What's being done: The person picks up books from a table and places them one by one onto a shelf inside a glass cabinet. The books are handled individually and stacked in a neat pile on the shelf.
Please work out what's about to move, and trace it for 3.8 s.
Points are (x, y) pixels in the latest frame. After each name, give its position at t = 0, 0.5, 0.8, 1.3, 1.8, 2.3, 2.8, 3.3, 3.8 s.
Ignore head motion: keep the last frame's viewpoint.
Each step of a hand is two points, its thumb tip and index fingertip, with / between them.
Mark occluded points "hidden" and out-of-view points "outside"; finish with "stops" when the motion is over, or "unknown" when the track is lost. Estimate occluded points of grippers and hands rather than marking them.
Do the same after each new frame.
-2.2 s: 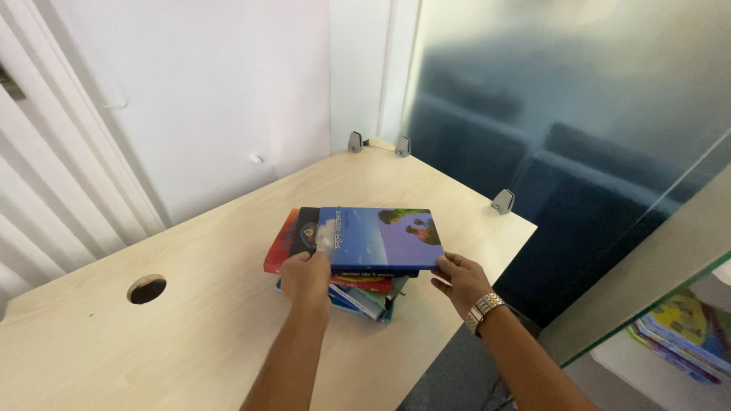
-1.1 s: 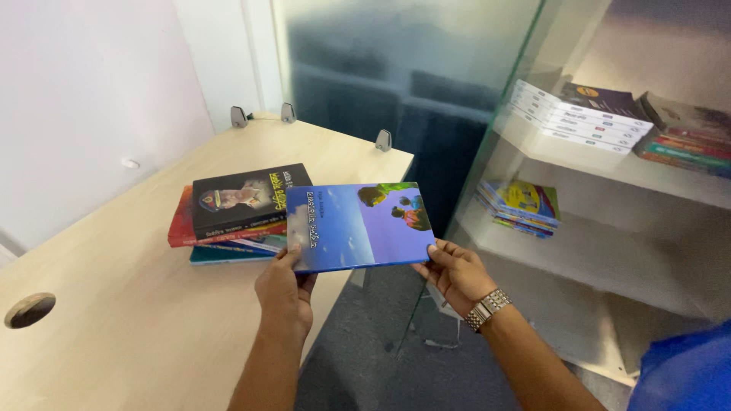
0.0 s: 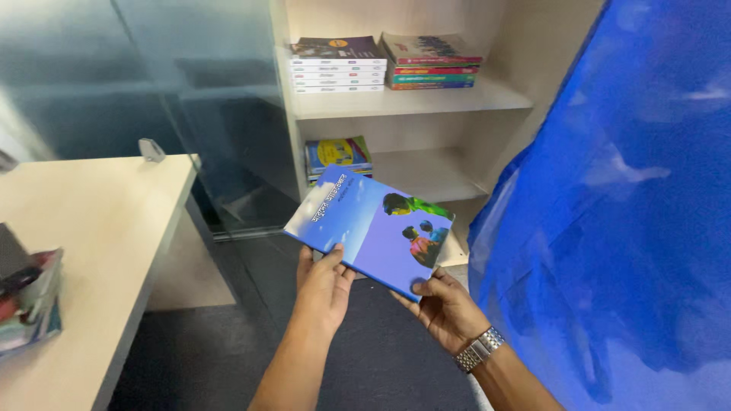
blue book with children on the cover: (371, 232) (416, 204) (428, 177) (455, 155) (470, 151) (453, 155) (433, 160) (419, 181) (410, 178)
left hand: (340, 247)/(325, 227) (384, 210)/(383, 192) (397, 196)/(397, 189) (422, 181)/(424, 171) (432, 178)/(431, 172) (407, 164)/(406, 167) (395, 182)/(389, 182) (392, 204)/(384, 203) (391, 191)/(386, 189)
right hand: (415, 281)/(412, 262) (454, 244)/(445, 246) (459, 228)/(447, 229) (484, 208)/(470, 205) (488, 197)/(478, 191) (482, 191)/(468, 189) (467, 186)/(463, 187) (443, 209)/(439, 204) (431, 188)/(430, 188)

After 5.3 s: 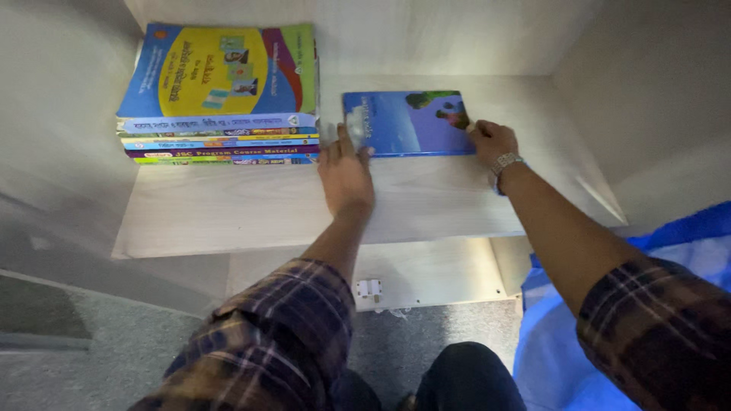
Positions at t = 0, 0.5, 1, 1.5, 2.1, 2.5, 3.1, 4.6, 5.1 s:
left hand: (368, 152)/(340, 125) (372, 217)/(316, 173) (365, 209)/(294, 158) (90, 334)/(78, 213) unknown
right hand: (472, 132)/(473, 133) (490, 183)/(485, 182) (570, 166)/(547, 170) (650, 252)/(590, 241) unknown

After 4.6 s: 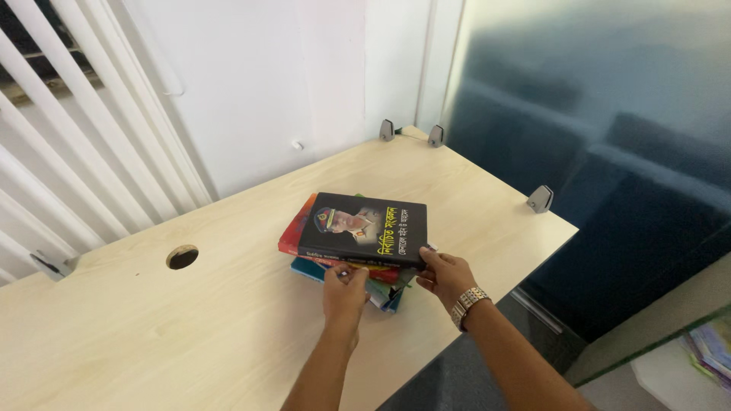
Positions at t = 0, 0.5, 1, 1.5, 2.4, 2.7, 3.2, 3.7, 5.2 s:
black book with officer portrait: (364, 229) (353, 240) (431, 285) (492, 355) outside outside outside outside outside
left hand: (365, 268)/(351, 267) (350, 248)/(343, 235) (397, 281)/(407, 274) (451, 295)/(463, 309) outside outside outside outside outside
right hand: (423, 247)/(418, 257) (395, 272)/(393, 286) (473, 298)/(457, 307) (537, 390)/(516, 386) outside outside outside outside outside

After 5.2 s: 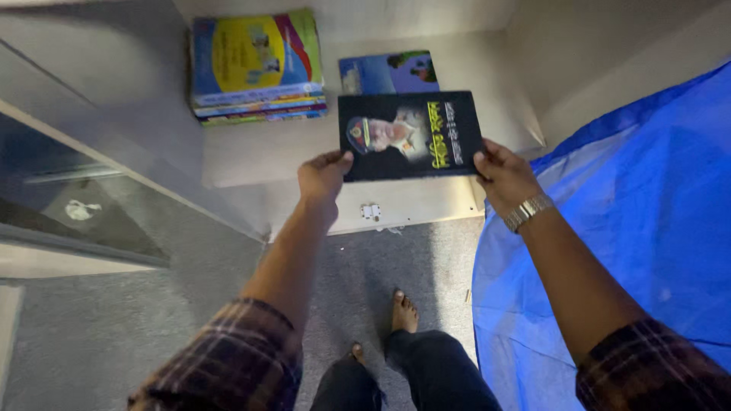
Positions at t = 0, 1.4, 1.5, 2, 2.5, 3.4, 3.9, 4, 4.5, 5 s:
black book with officer portrait: (410, 136) (397, 69) (397, 68) (399, 72) (400, 73) (403, 69) (396, 64) stops
left hand: (351, 155)/(346, 154) (353, 78)/(339, 67) (357, 80)/(348, 73) (360, 80)/(351, 73) (356, 78)/(354, 80) (349, 77)/(351, 82) (354, 76)/(350, 73) (356, 71)/(353, 66) (359, 45)/(347, 52) outside/(303, 17)
right hand: (477, 157)/(472, 140) (444, 70)/(447, 66) (443, 69)/(446, 62) (446, 72)/(448, 68) (447, 73)/(447, 71) (460, 72)/(459, 66) (473, 70)/(475, 59) (474, 69)/(474, 57) (503, 54)/(500, 38) (550, 4)/outside

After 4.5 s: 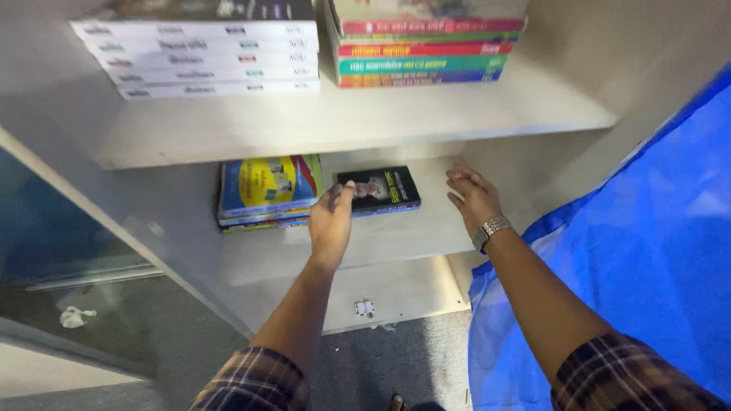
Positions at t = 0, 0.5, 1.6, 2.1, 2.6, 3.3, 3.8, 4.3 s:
left hand: (350, 184)/(340, 185) (300, 174)/(312, 180) unknown
right hand: (458, 179)/(454, 167) (473, 162)/(472, 148) (93, 382)/(108, 312) outside unknown

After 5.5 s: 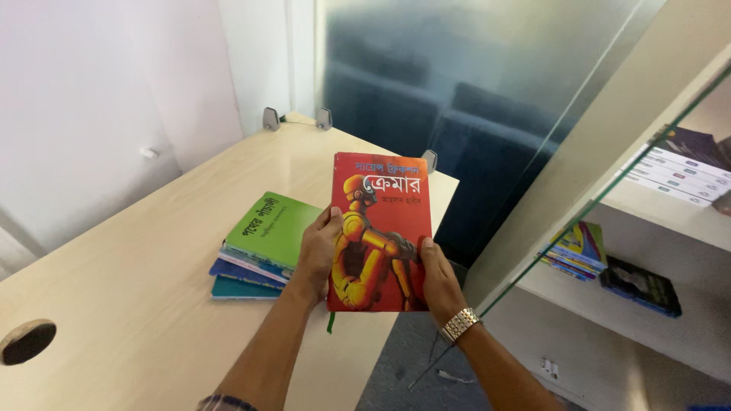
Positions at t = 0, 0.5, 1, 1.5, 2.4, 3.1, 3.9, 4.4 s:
red book with yellow robot: (380, 232) (438, 272) (545, 360) outside outside outside outside (704, 322)
left hand: (338, 207)/(359, 206) (392, 247)/(413, 239) (501, 319)/(519, 314) (687, 394)/(710, 409) outside outside (690, 315)/(673, 305) (658, 303)/(652, 299)
right hand: (430, 243)/(408, 246) (497, 286)/(468, 280) (619, 390)/(571, 363) outside outside outside outside outside

